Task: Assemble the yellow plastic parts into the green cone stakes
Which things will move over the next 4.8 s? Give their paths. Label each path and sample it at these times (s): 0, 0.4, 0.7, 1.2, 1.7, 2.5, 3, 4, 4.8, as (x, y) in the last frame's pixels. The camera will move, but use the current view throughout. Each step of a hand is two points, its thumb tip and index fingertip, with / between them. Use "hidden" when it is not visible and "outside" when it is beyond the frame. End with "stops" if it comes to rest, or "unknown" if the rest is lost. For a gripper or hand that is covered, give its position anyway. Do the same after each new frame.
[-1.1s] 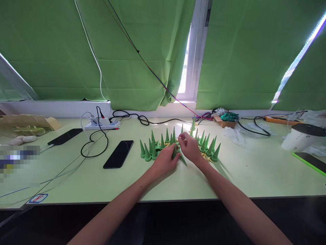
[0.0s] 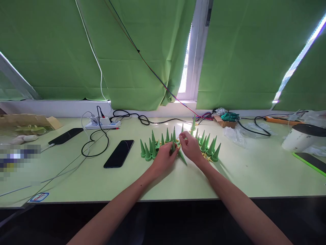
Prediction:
left hand: (179, 148)/(177, 152) (175, 144)/(174, 145) (175, 144)/(174, 145) (175, 144)/(174, 145) (175, 144)/(174, 145) (175, 145)/(175, 145) (175, 146)/(176, 146) (174, 145)/(175, 145) (175, 147)/(177, 147)
right hand: (180, 136)/(179, 138) (179, 137)/(178, 140) (179, 138)/(177, 140) (179, 137)/(177, 140) (176, 140)/(174, 143) (177, 140)/(176, 145) (177, 141)/(182, 148) (177, 139)/(177, 144) (176, 140)/(182, 148)

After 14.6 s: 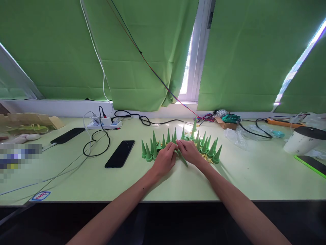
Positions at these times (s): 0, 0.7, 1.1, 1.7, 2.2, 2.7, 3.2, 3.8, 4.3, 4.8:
green cone stake: (176, 150) (176, 150) (176, 150) (177, 151) (173, 149) (172, 147) (173, 146) (184, 139) (179, 135) (178, 134)
left hand: (173, 151)/(178, 151) (174, 151)/(178, 152) (174, 151)/(179, 151) (174, 151)/(179, 151) (177, 150)/(178, 147) (177, 150)/(174, 140) (175, 154)/(176, 142) (185, 160)/(187, 160) (185, 163)/(188, 164) (185, 164)/(188, 166)
right hand: (177, 142)/(182, 150) (177, 142)/(182, 151) (177, 141)/(181, 152) (177, 142)/(181, 152) (180, 138)/(183, 147) (175, 147)/(176, 147) (175, 147)/(175, 148) (189, 133)/(190, 135) (181, 129)/(180, 129) (180, 129)/(178, 130)

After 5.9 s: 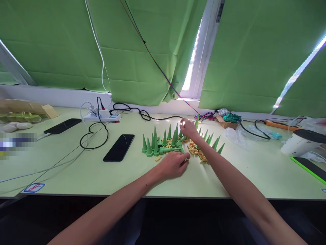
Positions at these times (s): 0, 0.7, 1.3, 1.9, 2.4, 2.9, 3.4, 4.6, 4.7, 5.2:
green cone stake: hidden (174, 126) (185, 140) (179, 146) stops
left hand: (187, 162)/(187, 165) (186, 162)/(188, 164) (183, 155)/(184, 156) (182, 152)/(180, 152) (182, 153)/(180, 155) (182, 153)/(177, 156) (180, 153)/(178, 157) (179, 153)/(177, 156) stops
right hand: (181, 125)/(180, 122) (176, 120)/(175, 122) (193, 131)/(194, 134) (182, 139)/(185, 145) (180, 140)/(185, 148) (183, 136)/(186, 146) (182, 147)/(180, 148) (187, 141)/(182, 138) (187, 141)/(182, 137) (183, 141)/(178, 135)

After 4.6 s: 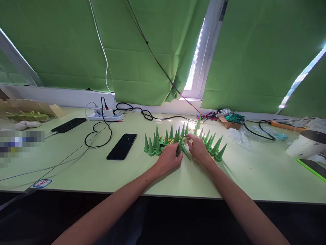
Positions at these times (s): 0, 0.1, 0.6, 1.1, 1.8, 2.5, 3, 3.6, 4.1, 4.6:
green cone stake: (179, 148) (179, 148) (180, 148) (180, 147) (181, 147) (180, 148) (180, 148) (179, 146) (177, 144) (175, 141)
left hand: (181, 152)/(178, 155) (182, 152)/(179, 155) (181, 152)/(180, 153) (181, 152)/(183, 152) (182, 152)/(182, 153) (181, 152)/(182, 153) (181, 152)/(181, 153) (182, 151)/(181, 152) (181, 148)/(181, 146) (180, 142)/(180, 144)
right hand: (189, 140)/(184, 137) (189, 140)/(184, 137) (185, 141)/(179, 135) (183, 139)/(179, 136) (182, 138)/(179, 139) (182, 139)/(180, 140) (183, 140)/(179, 139) (182, 138)/(179, 138) (185, 136)/(185, 137) (182, 138)/(183, 139)

